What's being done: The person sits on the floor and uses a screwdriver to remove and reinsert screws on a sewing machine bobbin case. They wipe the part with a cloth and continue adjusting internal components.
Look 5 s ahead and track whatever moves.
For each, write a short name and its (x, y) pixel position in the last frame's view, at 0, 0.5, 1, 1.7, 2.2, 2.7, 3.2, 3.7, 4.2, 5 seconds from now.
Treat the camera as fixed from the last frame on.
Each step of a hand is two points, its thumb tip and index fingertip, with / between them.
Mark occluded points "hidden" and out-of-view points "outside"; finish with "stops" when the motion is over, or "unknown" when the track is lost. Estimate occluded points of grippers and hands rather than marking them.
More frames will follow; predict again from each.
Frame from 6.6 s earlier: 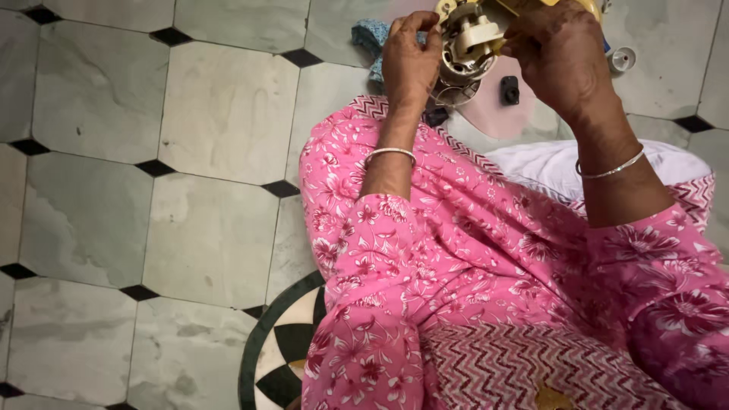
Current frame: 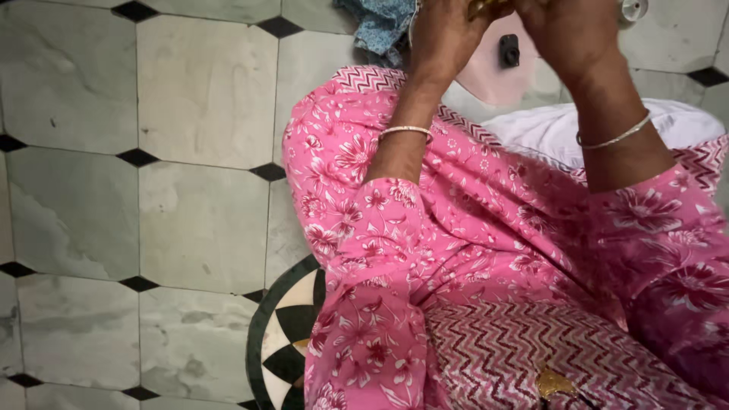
yellow-handled screwdriver: hidden hidden hidden (593, 56) (584, 63) (592, 46) hidden hidden hidden (560, 10)
cream plastic gear housing: hidden outside outside outside outside (458, 1) outside outside outside outside
round metal motor assembly: hidden hidden (468, 31) (458, 30) (455, 28) (444, 37) (459, 33) (458, 32) (464, 30) (457, 33)
left hand: (492, 4)/outside (499, 4)/outside (457, 29)/(465, 15) (456, 25)/(453, 24) (457, 27)/(445, 23) outside (437, 26)/(439, 32) (437, 21)/(438, 34) (448, 9)/(429, 4) outside

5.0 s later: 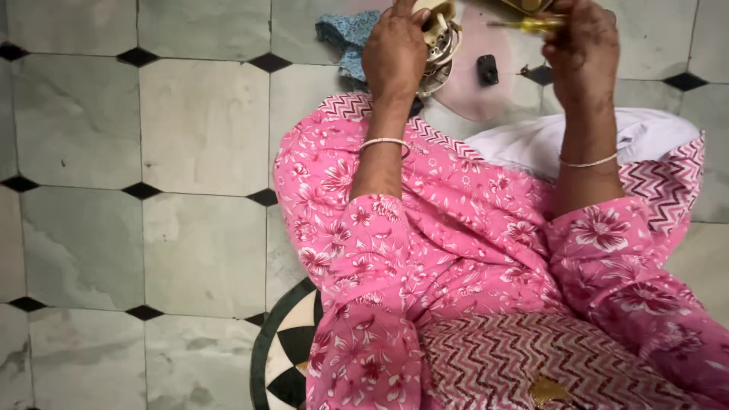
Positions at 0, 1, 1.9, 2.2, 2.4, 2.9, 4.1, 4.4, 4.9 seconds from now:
yellow-handled screwdriver: (532, 25) (484, 45) (472, 52) (484, 46) (483, 47) (499, 43) (478, 11) (486, 17) (525, 48)
cream plastic gear housing: (433, 14) (436, 20) (435, 18) (435, 14) (435, 15) (440, 15) (450, 11) (446, 16) (444, 18)
left hand: (417, 13)/(414, 4) (419, 14)/(413, 3) (421, 14)/(414, 1) (422, 12)/outside (421, 13)/(411, 0) (427, 25)/(424, 2) (418, 36)/(419, 18) (419, 26)/(418, 15) (414, 27)/(414, 18)
right hand: (584, 2)/(561, 11) (502, 51)/(496, 43) (482, 45)/(479, 49) (495, 38)/(495, 36) (492, 41)/(494, 42) (514, 31)/(515, 37) (453, 34)/outside (456, 36)/(466, 3) (493, 53)/(496, 40)

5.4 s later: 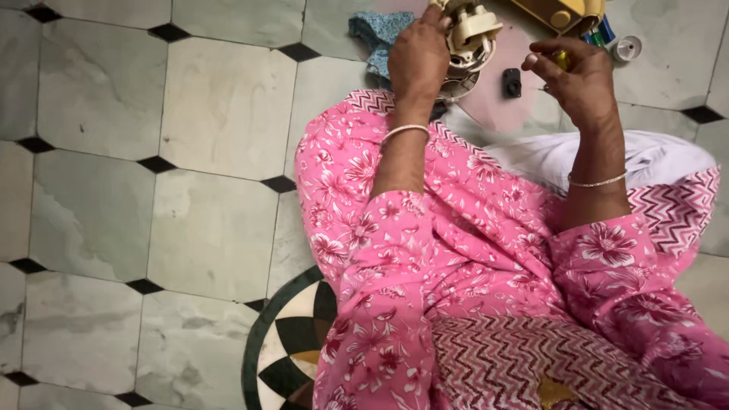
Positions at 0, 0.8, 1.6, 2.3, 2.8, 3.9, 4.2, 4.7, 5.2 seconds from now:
yellow-handled screwdriver: (560, 59) (554, 60) (551, 61) (565, 59) (674, 42) (492, 45) (521, 13) (538, 35) (532, 47)
cream plastic gear housing: (474, 27) (470, 26) (471, 26) (473, 27) (478, 25) (473, 29) (487, 10) (484, 13) (478, 17)
left hand: (439, 23)/(439, 15) (434, 28)/(432, 24) (446, 31)/(446, 23) (445, 31)/(435, 24) (438, 26)/(438, 22) outside/(410, 2) (431, 4)/(434, 19) (460, 9)/(453, 38) (480, 11)/(455, 56)
right hand: (531, 59)/(531, 50) (526, 61)/(528, 52) (525, 64)/(526, 53) (537, 60)/(536, 49) (639, 24)/(638, 27) (468, 48)/(487, 12) (483, 21)/outside outside (500, 7)/(498, 14)

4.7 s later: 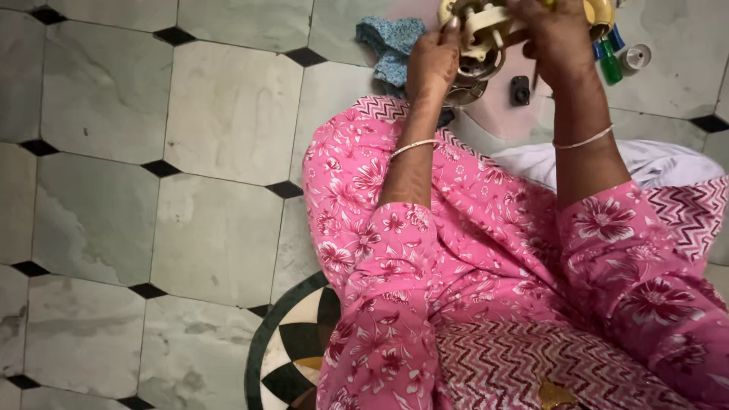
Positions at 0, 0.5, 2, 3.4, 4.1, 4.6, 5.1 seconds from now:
yellow-handled screwdriver: (540, 46) (534, 58) (533, 65) (465, 115) (491, 99) (536, 93) (529, 79)
cream plastic gear housing: (486, 24) (480, 28) (488, 27) (448, 56) (456, 33) (451, 38) (461, 29)
round metal motor assembly: (474, 61) (473, 65) (472, 68) (450, 83) (461, 72) stops
left hand: (462, 20)/(456, 47) (482, 22)/(457, 65) (482, 22)/(464, 49) (474, 58)/(431, 64) (479, 41)/(441, 40) (471, 46)/(449, 47) (483, 35)/(437, 40)
right hand: (512, 5)/(511, 2) (502, 19)/(500, 25) (509, 18)/(510, 34) (456, 111)/(463, 66) (474, 90)/(471, 90) (556, 53)/(536, 58) (562, 41)/(536, 56)

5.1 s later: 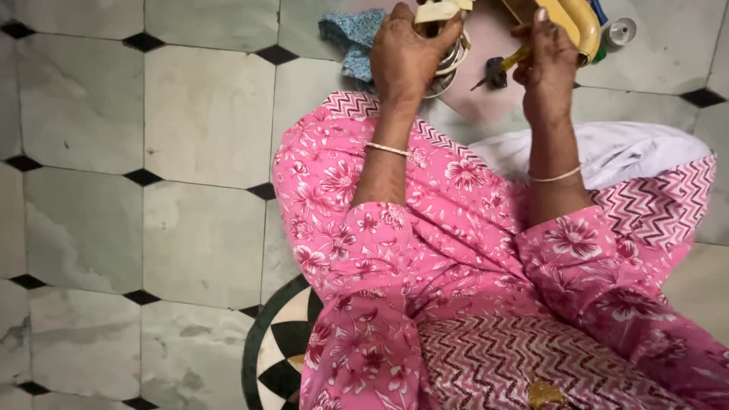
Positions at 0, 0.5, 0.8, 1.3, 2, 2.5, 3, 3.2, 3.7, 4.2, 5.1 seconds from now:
yellow-handled screwdriver: (513, 60) (509, 31) (514, 30) (506, 30) (486, 39) (485, 41) (489, 46) (486, 47) (476, 66) (497, 44) (464, 66)
cream plastic gear housing: (439, 11) (403, 10) (387, 18) (388, 18) (397, 12) (398, 12) (400, 12) stops
round metal motor assembly: (442, 57) (438, 46) (437, 45) (439, 44) (445, 40) stops
left hand: (462, 17)/(416, 23) (369, 1)/(404, 18) (349, 13)/(374, 7) (355, 15)/(388, 27) (361, 8)/(392, 16) (363, 9)/(392, 5) (365, 8)/(391, 3) (366, 8)/(391, 2) (368, 5)/outside stops
right hand: (544, 20)/(519, 36) (558, 13)/(527, 19) (562, 12)/(531, 17) (518, 26)/(535, 7) (497, 42)/(499, 25) (493, 42)/(496, 37) (502, 42)/(506, 32) (490, 46)/(494, 23) (474, 60)/(474, 49) (496, 41)/(509, 31) (454, 69)/(452, 52)

